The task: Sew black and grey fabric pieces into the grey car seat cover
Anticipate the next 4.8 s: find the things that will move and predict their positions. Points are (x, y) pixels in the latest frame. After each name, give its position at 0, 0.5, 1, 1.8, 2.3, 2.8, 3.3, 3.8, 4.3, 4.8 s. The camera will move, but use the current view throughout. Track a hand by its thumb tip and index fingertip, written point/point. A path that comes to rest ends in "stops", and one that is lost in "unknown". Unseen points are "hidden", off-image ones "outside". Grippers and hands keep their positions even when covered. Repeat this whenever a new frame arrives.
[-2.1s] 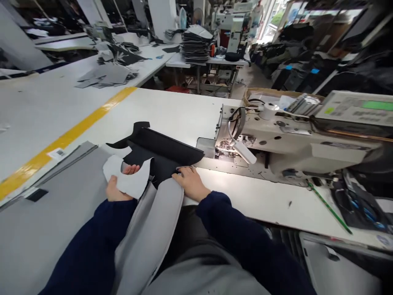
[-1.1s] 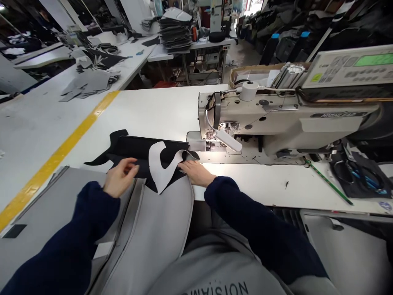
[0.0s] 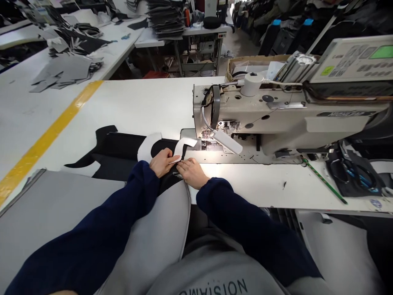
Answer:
grey and black car seat cover: (117, 180) (118, 183) (119, 184) (135, 178) (146, 177) (143, 176) (143, 177) (146, 171) (147, 171) (150, 169)
curved light grey fabric strip: (157, 152) (156, 155) (157, 155) (167, 152) (175, 153) (173, 152) (175, 153) (175, 147) (178, 150) (181, 147)
left hand: (175, 161)/(178, 158) (175, 161)/(183, 158) (174, 163)/(182, 160) (189, 157)/(196, 150) (197, 158)/(204, 149) (196, 158)/(204, 152) (197, 157)/(201, 157) (194, 151)/(199, 153) (198, 155)/(200, 160) (199, 154)/(203, 156)
right hand: (180, 170)/(177, 168) (179, 169)/(177, 167) (180, 170)/(179, 170) (193, 164)/(192, 163) (200, 165)/(198, 164) (198, 167)/(198, 168) (201, 165)/(201, 166) (202, 154)/(201, 155) (203, 163)/(201, 165) (206, 160)/(203, 159)

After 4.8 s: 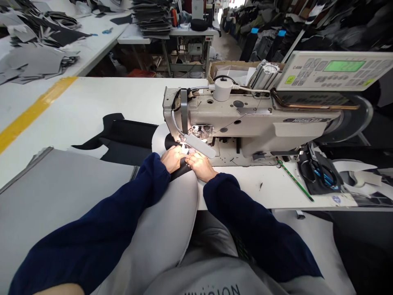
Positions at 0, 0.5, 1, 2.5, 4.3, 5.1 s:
grey and black car seat cover: (124, 174) (125, 171) (125, 174) (113, 173) (106, 156) (117, 168)
curved light grey fabric strip: (160, 149) (159, 149) (162, 153) (162, 153) (169, 149) (159, 148)
left hand: (180, 157)/(184, 158) (176, 157)/(181, 158) (182, 161)/(184, 162) (183, 166)/(187, 166) unknown
right hand: (187, 162)/(184, 162) (192, 173)/(184, 169) (181, 179)/(182, 180) (185, 186)/(181, 178) (182, 188)/(178, 174) (187, 185)/(182, 173)

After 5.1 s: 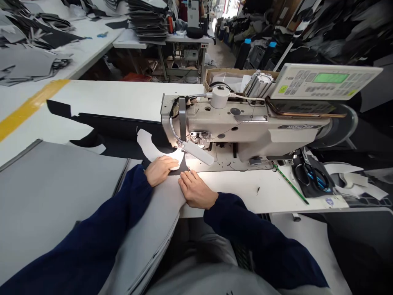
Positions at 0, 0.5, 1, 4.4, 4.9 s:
grey and black car seat cover: (111, 176) (110, 177) (104, 170) hidden hidden
left hand: (170, 168)/(179, 167) (178, 168)/(182, 170) (175, 168)/(178, 169) unknown
right hand: (184, 191)/(179, 179) (184, 184)/(179, 176) (184, 179)/(178, 166) unknown

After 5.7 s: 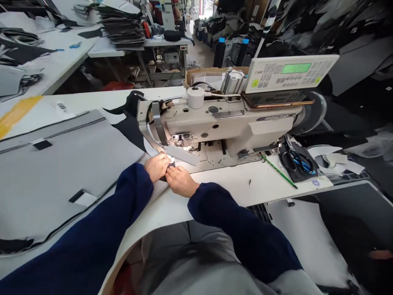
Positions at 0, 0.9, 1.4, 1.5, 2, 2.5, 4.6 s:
grey and black car seat cover: (86, 164) (82, 164) (83, 163) (84, 164) (78, 163) (79, 157) (91, 149)
curved light grey fabric strip: (154, 152) (155, 152) (155, 152) (154, 150) (153, 150) hidden (164, 156)
left hand: (168, 161)/(171, 163) (176, 167)/(171, 166) (177, 169)/(171, 164) (175, 168)/(170, 164) (161, 155)/(162, 149) unknown
right hand: (170, 178)/(166, 175) (190, 156)/(188, 152) (189, 159)/(186, 151) (186, 164)/(183, 154) (170, 173)/(169, 173) (166, 183)/(167, 174) (156, 193)/(165, 175)

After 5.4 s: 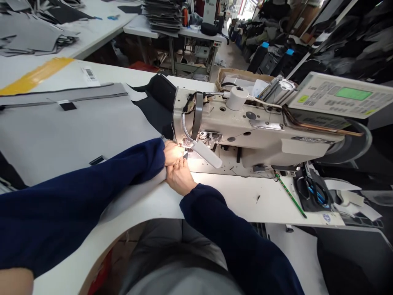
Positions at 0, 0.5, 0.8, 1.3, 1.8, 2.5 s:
grey and black car seat cover: (98, 135) (95, 137) (96, 136) (94, 136) (92, 134) (90, 128)
curved light grey fabric strip: (178, 148) (175, 147) (172, 145) (170, 150) (171, 148) (178, 152)
left hand: (181, 157)/(178, 157) (180, 159)/(178, 160) (182, 160)/(180, 160) (175, 169)/(175, 166) (179, 166)/(178, 166) (178, 156)/(179, 159)

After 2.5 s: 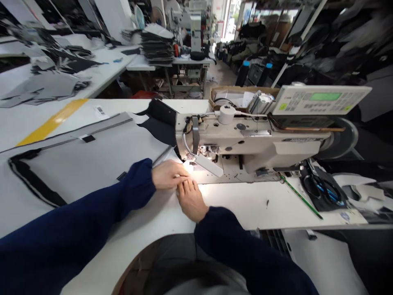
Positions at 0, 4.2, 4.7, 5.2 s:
grey and black car seat cover: (107, 156) hidden hidden (145, 150)

